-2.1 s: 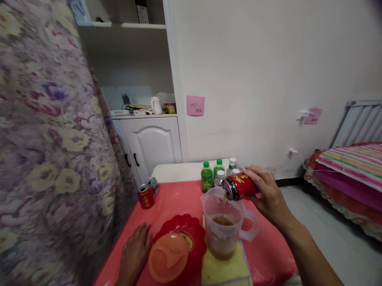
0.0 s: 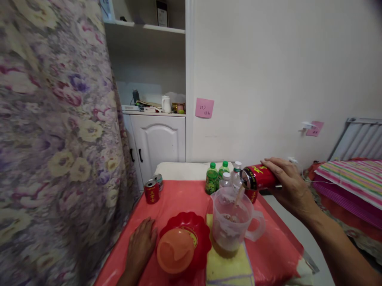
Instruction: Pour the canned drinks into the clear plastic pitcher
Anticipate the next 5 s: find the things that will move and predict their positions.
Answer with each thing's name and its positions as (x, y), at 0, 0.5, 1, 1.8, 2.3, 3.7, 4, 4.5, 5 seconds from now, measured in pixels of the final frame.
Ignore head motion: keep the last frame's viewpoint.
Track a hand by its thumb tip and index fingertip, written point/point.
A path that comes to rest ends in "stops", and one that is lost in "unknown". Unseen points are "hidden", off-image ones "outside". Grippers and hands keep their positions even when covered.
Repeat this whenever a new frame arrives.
red drink can with black top band: (259, 177) (261, 175) (259, 176) (254, 177) (251, 178) (238, 191) (237, 191) (238, 193) (240, 194)
right hand: (269, 177)/(262, 161) (271, 176)/(263, 160) (269, 176)/(262, 161) (266, 176)/(256, 163) (263, 175)/(252, 163) (249, 184)/(233, 177) (249, 184)/(230, 178) (248, 186)/(231, 182) (250, 185)/(235, 179)

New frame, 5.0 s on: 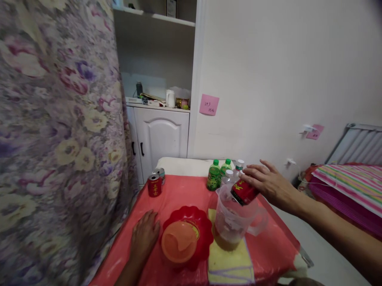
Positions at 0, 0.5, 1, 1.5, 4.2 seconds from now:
red drink can with black top band: (245, 190) (248, 188) (249, 187) (260, 173) hidden
right hand: (255, 182)/(240, 175) (259, 183)/(245, 175) (260, 184)/(247, 174) (256, 183)/(257, 172) unknown

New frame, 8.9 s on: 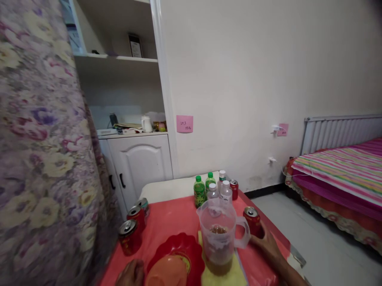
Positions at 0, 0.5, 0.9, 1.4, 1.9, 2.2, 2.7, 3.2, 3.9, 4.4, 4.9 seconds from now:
red drink can with yellow lettering: (253, 222) (255, 205) (245, 198) (236, 197) (234, 197) (234, 196) (234, 196) (233, 194) (232, 190) (233, 188) (232, 186)
right hand: (248, 232)/(252, 218) (251, 216)/(255, 198) (244, 210)/(243, 189) (241, 210)/(237, 188) (243, 207)/(234, 187) (243, 205)/(234, 186) (241, 203)/(233, 185) (241, 201)/(233, 182) (240, 195)/(233, 178) (242, 192)/(233, 176) (241, 190)/(232, 173)

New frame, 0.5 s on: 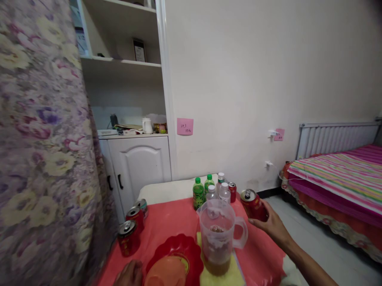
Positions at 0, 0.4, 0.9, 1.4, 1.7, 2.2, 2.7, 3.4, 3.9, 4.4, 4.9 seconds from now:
red drink can with yellow lettering: (254, 206) (243, 199) (236, 198) (233, 198) (233, 197) (233, 197) (232, 195) (232, 191) (232, 189) stops
right hand: (250, 217)/(253, 199) (243, 211)/(242, 190) (240, 210)/(236, 189) (242, 207)/(234, 188) (242, 206)/(234, 187) (240, 203)/(233, 186) (240, 201)/(233, 183) (240, 195)/(232, 179) (241, 193)/(233, 177) (241, 191)/(232, 174) (240, 190)/(232, 174)

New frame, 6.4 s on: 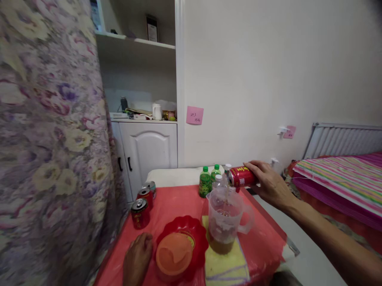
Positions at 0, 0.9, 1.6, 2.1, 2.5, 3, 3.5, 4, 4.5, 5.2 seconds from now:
red drink can with yellow lettering: (244, 176) (243, 176) (242, 176) (242, 177) (241, 178) (240, 178) (238, 177) (235, 181) (231, 188) (233, 187)
right hand: (252, 179)/(244, 164) (252, 178)/(245, 164) (250, 178)/(243, 165) (253, 176)/(243, 164) (253, 176)/(242, 165) (252, 175)/(239, 165) (254, 173)/(237, 164) (248, 176)/(232, 168) (241, 181)/(225, 176) (241, 183)/(228, 176)

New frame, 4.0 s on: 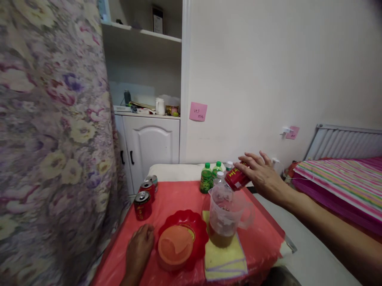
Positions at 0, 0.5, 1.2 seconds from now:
red drink can with yellow lettering: (238, 177) (233, 184) (235, 183)
right hand: (251, 173)/(235, 165) (244, 177)/(228, 172) (243, 179)/(231, 172)

